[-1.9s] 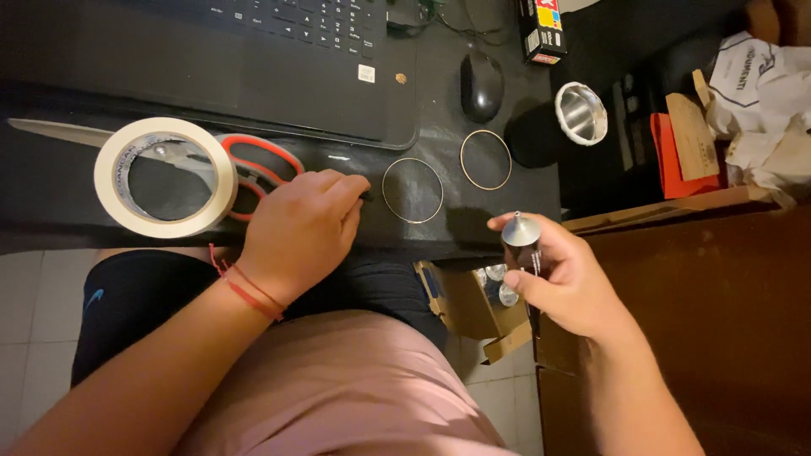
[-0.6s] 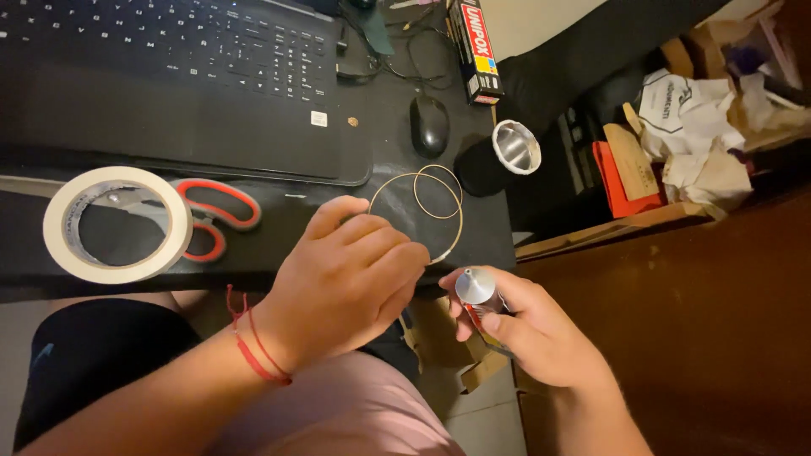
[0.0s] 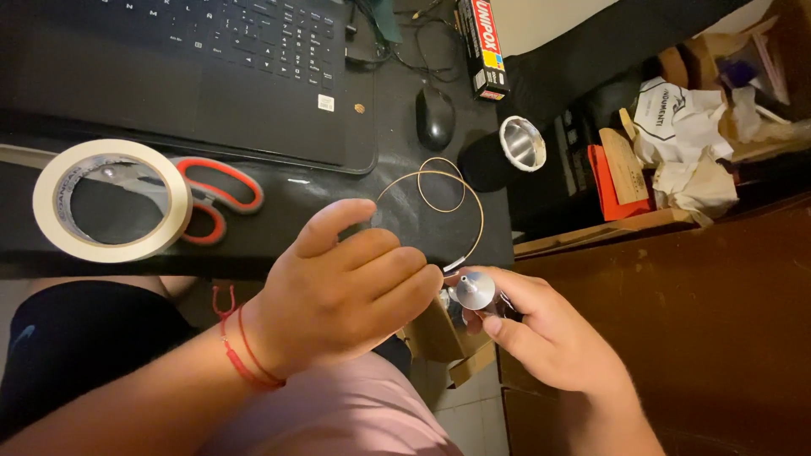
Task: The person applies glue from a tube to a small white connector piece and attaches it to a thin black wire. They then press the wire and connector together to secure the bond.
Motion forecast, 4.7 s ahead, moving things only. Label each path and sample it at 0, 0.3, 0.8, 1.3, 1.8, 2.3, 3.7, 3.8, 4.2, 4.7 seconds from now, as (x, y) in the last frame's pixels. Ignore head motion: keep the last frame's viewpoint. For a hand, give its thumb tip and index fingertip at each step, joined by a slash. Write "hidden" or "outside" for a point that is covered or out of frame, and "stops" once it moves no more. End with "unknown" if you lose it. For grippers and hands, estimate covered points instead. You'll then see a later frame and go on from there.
black glue tube with silver nozzle: (485, 301) (487, 304) (492, 303) (500, 300) (502, 299) (500, 298) (523, 282) (496, 258) (443, 213) (443, 212)
thin black wire loop with white connector: (430, 223) (438, 231) (447, 236) (457, 240) (459, 244) (458, 242) (426, 286) (420, 287) (368, 291) (344, 307)
left hand: (418, 266)/(422, 279) (416, 275)/(415, 283) (419, 281)/(422, 294) (415, 292)/(421, 294) (417, 289)/(417, 300) (415, 286)/(414, 301) (394, 283)/(398, 289) (381, 278)/(389, 282) (329, 259)/(345, 255) (338, 273)/(355, 275)
right hand: (480, 315)/(452, 294) (481, 319)/(448, 290) (485, 319)/(456, 282) (496, 319)/(469, 268) (502, 317)/(475, 267) (508, 310)/(482, 263) (503, 299)/(489, 252) (485, 280)/(472, 231) (435, 227)/(440, 192) (444, 229)/(441, 190)

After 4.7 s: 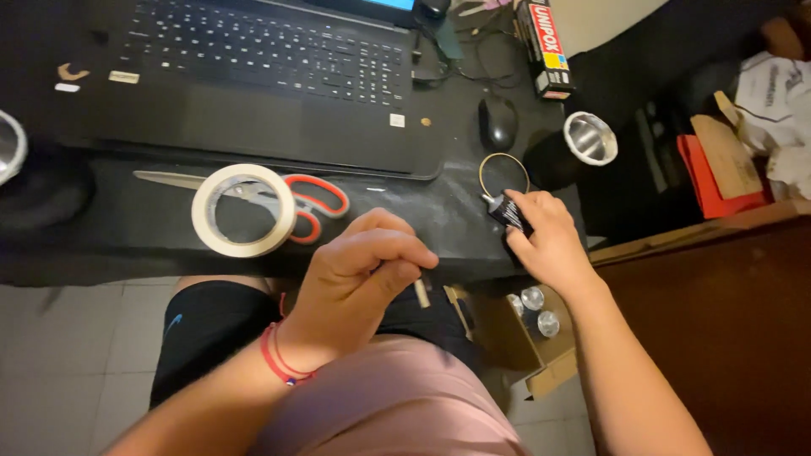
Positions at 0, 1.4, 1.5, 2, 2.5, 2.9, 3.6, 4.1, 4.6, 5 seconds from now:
black glue tube with silver nozzle: (511, 215) (517, 244) (517, 244) (517, 244) (517, 244) (517, 244) (517, 244) (488, 231) (519, 251) outside
thin black wire loop with white connector: (423, 291) (414, 309) (397, 312) (401, 310) (370, 396) outside outside outside outside outside
left hand: (418, 262)/(431, 264) (391, 327)/(389, 306) (382, 313)/(379, 327) (363, 291)/(388, 334) outside/(325, 448) outside outside outside outside outside
right hand: (512, 232)/(508, 195) (427, 283)/(422, 290) (426, 287)/(430, 302) (427, 286)/(431, 308) (408, 339)/(417, 374) (436, 443)/outside outside (491, 247)/(510, 206) (515, 283)/(506, 265) outside

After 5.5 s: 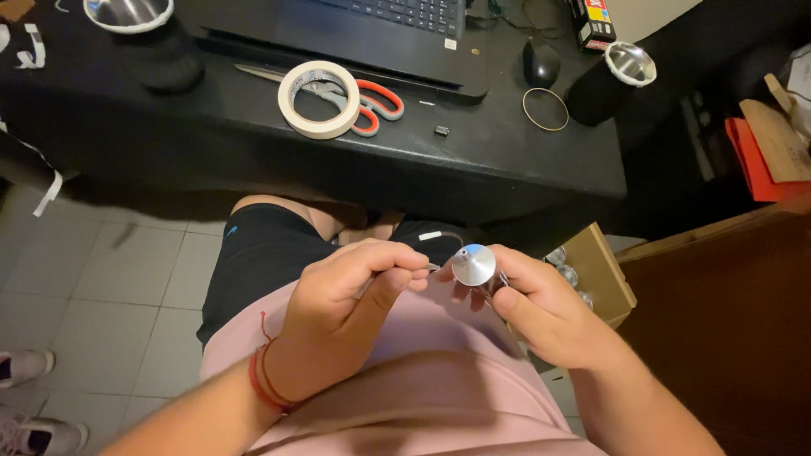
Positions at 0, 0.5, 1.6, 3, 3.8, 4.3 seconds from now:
black glue tube with silver nozzle: (484, 276) (478, 291) (477, 295) (488, 296) stops
thin black wire loop with white connector: (444, 251) (441, 261) (436, 265) (430, 278) stops
left hand: (403, 271)/(422, 267) (397, 274)/(421, 273) (397, 275)/(424, 281) (399, 281)/(416, 286) (399, 287)/(418, 289) (396, 287)/(417, 290)
right hand: (496, 291)/(449, 276) (489, 302)/(460, 310) (483, 309)/(450, 292) (476, 320)/(467, 282) stops

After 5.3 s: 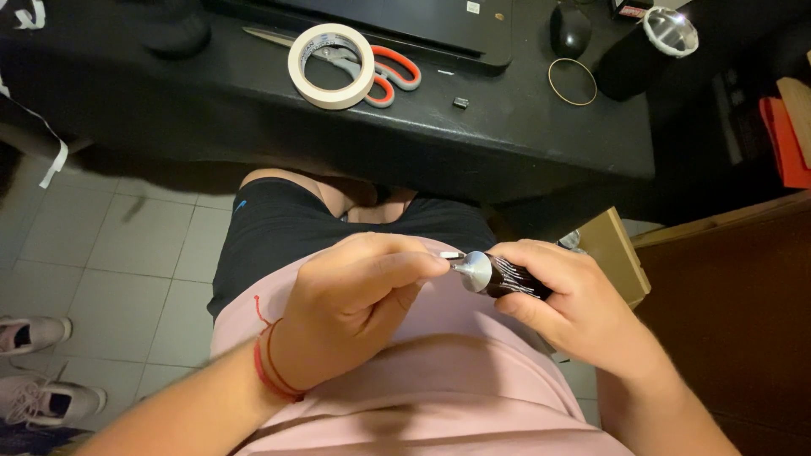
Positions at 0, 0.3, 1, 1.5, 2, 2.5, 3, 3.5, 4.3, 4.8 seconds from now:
black glue tube with silver nozzle: (506, 277) (505, 278) (505, 280) (504, 281) (505, 279) (499, 288) (531, 290) (585, 122) (575, 128) (575, 128)
thin black wire loop with white connector: (451, 258) (451, 258) (452, 261) (449, 261) (442, 264) (432, 270) (423, 277) (419, 299) (431, 275) (433, 266)
left hand: (418, 267)/(439, 272) (414, 266)/(440, 268) (416, 264)/(439, 269) (421, 265)/(443, 261) (419, 263)/(433, 262) (418, 263)/(428, 257) (416, 263)/(418, 260) (411, 265)/(416, 261) (406, 260)/(420, 256) (398, 251)/(403, 255)
right hand: (498, 298)/(487, 267) (495, 298)/(488, 267) (495, 300)/(486, 268) (492, 301)/(484, 272) (494, 297)/(487, 269) (488, 309)/(480, 277) (523, 308)/(509, 275) (571, 135)/(576, 109) (449, 300)/(442, 265) (463, 262)/(460, 260)

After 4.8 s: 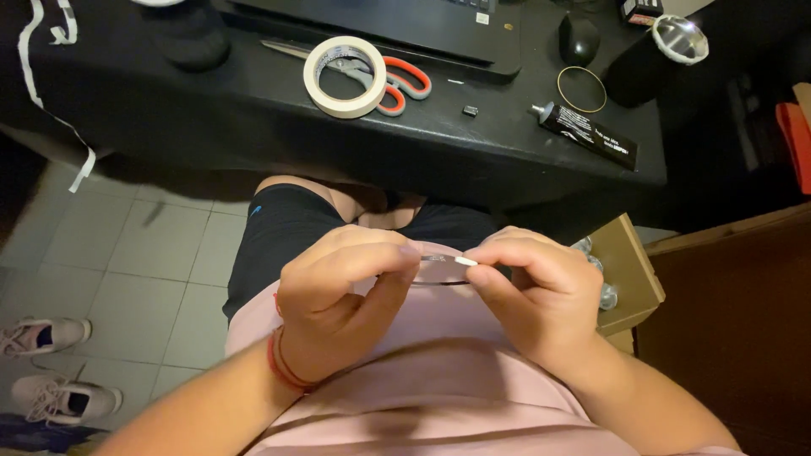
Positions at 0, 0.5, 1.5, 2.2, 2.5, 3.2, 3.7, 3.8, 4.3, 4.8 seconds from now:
thin black wire loop with white connector: (442, 270) (443, 274) (441, 276) (440, 281) (440, 284) (442, 294) (443, 303) stops
left hand: (409, 255)/(413, 258) (415, 263)/(414, 284) (415, 263)/(415, 284) (407, 263)/(417, 281) (415, 267)/(419, 281) (420, 271)/(422, 287) (422, 274)/(427, 288) (424, 274)/(429, 289) (427, 282)/(433, 289) (433, 291)/(434, 294)
right hand: (472, 266)/(469, 264) (473, 277)/(469, 272) (468, 276)/(466, 274) (469, 280)/(464, 276) (469, 280)/(463, 279) (467, 276)/(462, 281) (466, 277)/(462, 284) (465, 276)/(463, 285) (467, 281)/(459, 275) (463, 284)/(457, 296)

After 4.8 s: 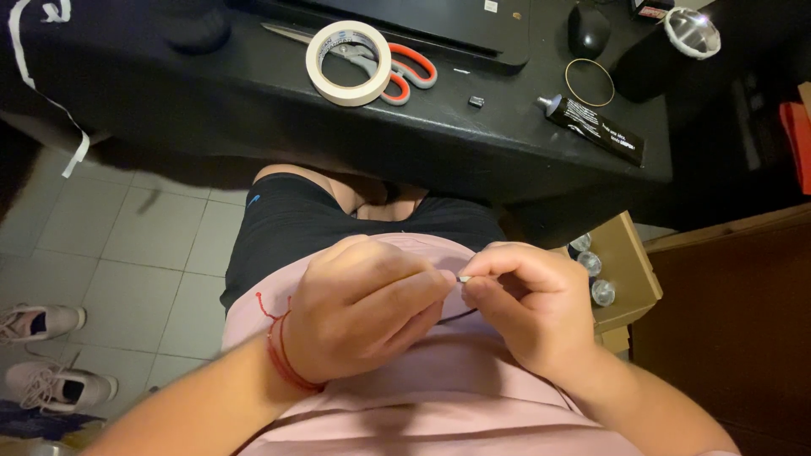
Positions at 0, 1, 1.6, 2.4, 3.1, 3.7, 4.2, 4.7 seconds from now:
thin black wire loop with white connector: (452, 300) (456, 290) (469, 268) (432, 205) (436, 271) (433, 281) stops
left hand: (442, 285)/(443, 288) (445, 291)/(450, 296) (440, 280)/(438, 288) (433, 245)/(425, 252) (428, 297)/(427, 303) (428, 307)/(412, 328) stops
right hand: (469, 278)/(464, 291) (472, 294)/(466, 281) (489, 297)/(494, 249) (427, 258)/(430, 255) (464, 292)/(463, 300) (456, 306)/(455, 321) stops

